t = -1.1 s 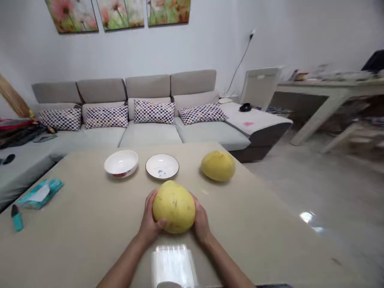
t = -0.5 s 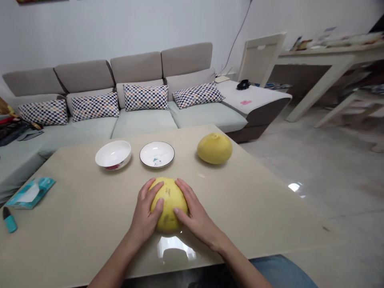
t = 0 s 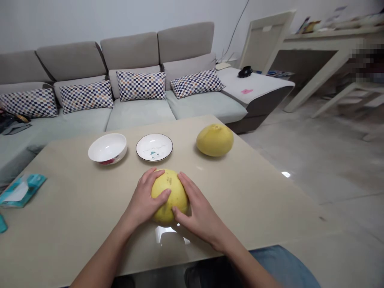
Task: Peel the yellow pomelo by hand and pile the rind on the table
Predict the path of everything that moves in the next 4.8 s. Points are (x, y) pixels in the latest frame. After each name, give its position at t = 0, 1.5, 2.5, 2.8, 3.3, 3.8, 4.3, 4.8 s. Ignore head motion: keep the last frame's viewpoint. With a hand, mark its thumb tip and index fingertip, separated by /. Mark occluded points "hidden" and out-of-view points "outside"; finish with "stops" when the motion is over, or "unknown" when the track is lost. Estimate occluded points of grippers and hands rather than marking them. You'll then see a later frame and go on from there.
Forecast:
yellow pomelo: (169, 197) (175, 198) (177, 196) (176, 198) (176, 200) (172, 203) (171, 205) (173, 207)
left hand: (166, 190)/(163, 173) (176, 191)/(174, 176) (178, 187)/(176, 174) (175, 192)/(173, 177) (177, 200)/(174, 183) (176, 207)/(174, 190) (177, 221)/(172, 199) (179, 222)/(176, 203)
right hand: (176, 206)/(178, 176) (192, 206)/(185, 195) (192, 195)/(188, 193) (192, 201)/(186, 193) (194, 201)/(189, 195) (192, 203)/(184, 194) (192, 205)/(182, 197) (189, 204)/(187, 203)

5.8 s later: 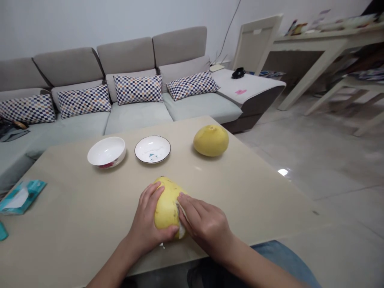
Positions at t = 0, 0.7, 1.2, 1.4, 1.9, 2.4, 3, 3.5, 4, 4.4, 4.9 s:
yellow pomelo: (169, 209) (169, 211) (169, 211) (169, 213) (169, 214) (169, 215) (173, 222) (171, 222) (171, 223) (170, 220) (167, 223)
strip of pomelo rind: hidden (191, 215) (188, 216) (191, 224) (186, 225) (181, 222) (196, 232) (183, 234) (195, 230) (178, 182) (168, 176)
left hand: (175, 224)/(165, 189) (175, 233)/(164, 193) (176, 235)/(164, 193) (178, 238)/(167, 196) (179, 242)/(166, 200) (178, 240)/(167, 200) (173, 222)/(159, 188) (176, 223)/(162, 191) (177, 230)/(158, 194) (161, 213)/(159, 189) (159, 219)/(159, 197)
right hand: (184, 206)/(177, 199) (181, 214)/(174, 193) (183, 205)/(175, 194) (183, 207)/(174, 195) (182, 208)/(173, 199) (180, 203)/(176, 201) (181, 204)/(176, 202) (185, 212)/(176, 205) (189, 199)/(181, 194) (204, 176)/(197, 174) (173, 185)/(170, 176)

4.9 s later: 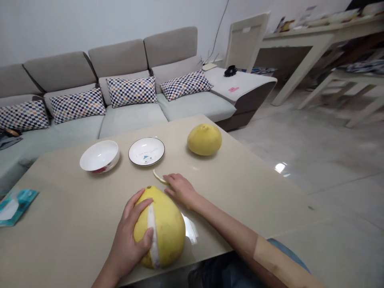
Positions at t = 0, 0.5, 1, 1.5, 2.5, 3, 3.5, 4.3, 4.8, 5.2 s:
yellow pomelo: (159, 228) (156, 212) (160, 207) (160, 209) (158, 206) (161, 206) (163, 207) (161, 206) (162, 208) (163, 210)
strip of pomelo rind: (161, 178) (212, 179) (209, 199) stops
left hand: (150, 225)/(151, 202) (150, 186)/(154, 180) (161, 180)/(163, 179) (163, 182)/(163, 180) (158, 180)/(160, 179) (162, 179)/(163, 180) (163, 178)/(163, 180) (162, 178)/(163, 180) (161, 181)/(163, 181) (160, 185)/(164, 182)
right hand: (168, 188)/(165, 179) (221, 183)/(217, 181) (173, 219)/(170, 187) (178, 222)/(168, 186) (177, 214)/(169, 197) (181, 213)/(173, 206) (183, 208)/(173, 190) (181, 198)/(175, 194) (179, 196)/(176, 198) (177, 196)/(178, 198)

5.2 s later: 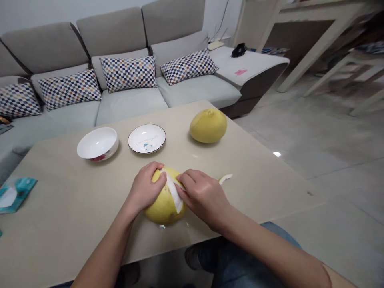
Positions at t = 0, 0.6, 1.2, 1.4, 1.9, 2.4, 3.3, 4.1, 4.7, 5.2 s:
yellow pomelo: (165, 197) (166, 202) (166, 205) (166, 204) (167, 206) (166, 207) (168, 208) (169, 211) (165, 197) (166, 192)
strip of pomelo rind: hidden hidden (185, 193) (187, 192) (188, 210) (184, 212) (178, 212) (202, 151) (220, 184) (214, 175)
left hand: (163, 172)/(166, 169) (162, 182)/(165, 174) (159, 190)/(156, 174) (166, 202)/(152, 176) (169, 210)/(158, 180) (170, 215)/(162, 183) (171, 219)/(161, 186) (167, 223)/(159, 190) (156, 182)/(159, 173) (164, 168)/(166, 165)
right hand: (179, 183)/(180, 185) (178, 184)/(172, 181) (177, 196)/(170, 184) (177, 195)/(172, 184) (179, 197)/(168, 185) (177, 191)/(171, 188) (176, 189)/(170, 187) (183, 149)/(182, 153) (228, 169)/(213, 164) (187, 195)/(176, 190)

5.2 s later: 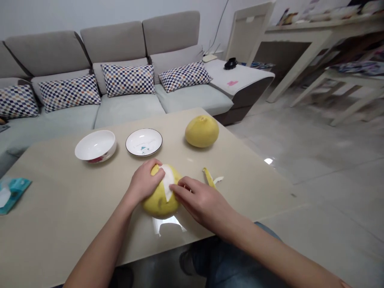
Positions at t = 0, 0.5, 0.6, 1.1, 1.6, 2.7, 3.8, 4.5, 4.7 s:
yellow pomelo: (162, 191) (159, 191) (160, 191) (159, 190) (160, 190) (164, 194) (168, 196) (171, 198) (171, 199)
left hand: (160, 169)/(163, 166) (159, 171)/(162, 167) (159, 171)/(162, 167) (157, 170)/(161, 166) (162, 172)/(163, 167) (162, 179)/(163, 171) (167, 191)/(168, 177) (171, 202)/(172, 186) (171, 203)/(166, 183)
right hand: (181, 194)/(171, 189) (174, 195)/(172, 201) (174, 195)/(171, 201) (171, 197)/(168, 187) (176, 196)/(175, 175) (180, 190)/(173, 178) (184, 193)/(179, 183) (181, 181)/(181, 184) (175, 179)/(177, 182)

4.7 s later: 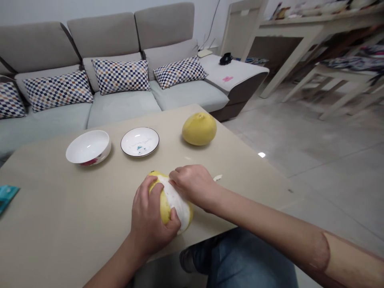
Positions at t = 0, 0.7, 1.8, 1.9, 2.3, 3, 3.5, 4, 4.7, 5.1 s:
yellow pomelo: (170, 203) (170, 204) (166, 207) (164, 209) (155, 206) (161, 197) (158, 190) (159, 190) (163, 189) (164, 190)
strip of pomelo rind: hidden (198, 197) (203, 186) (208, 187) (214, 182) (208, 171) stops
left hand: (170, 208)/(164, 187) (166, 207)/(163, 190) (157, 212)/(159, 192) (154, 213)/(157, 192) (142, 203)/(148, 187) (149, 182)/(153, 175) (156, 166)/(160, 166) (160, 166)/(164, 166) stops
right hand: (174, 181)/(176, 184) (170, 183)/(168, 183) (171, 183)/(176, 187) (171, 179)/(175, 184) (193, 165)/(188, 168) (189, 192)/(182, 178) (177, 195)/(165, 194) (181, 193)/(171, 197) (174, 200)/(173, 175) (173, 196)/(174, 172)

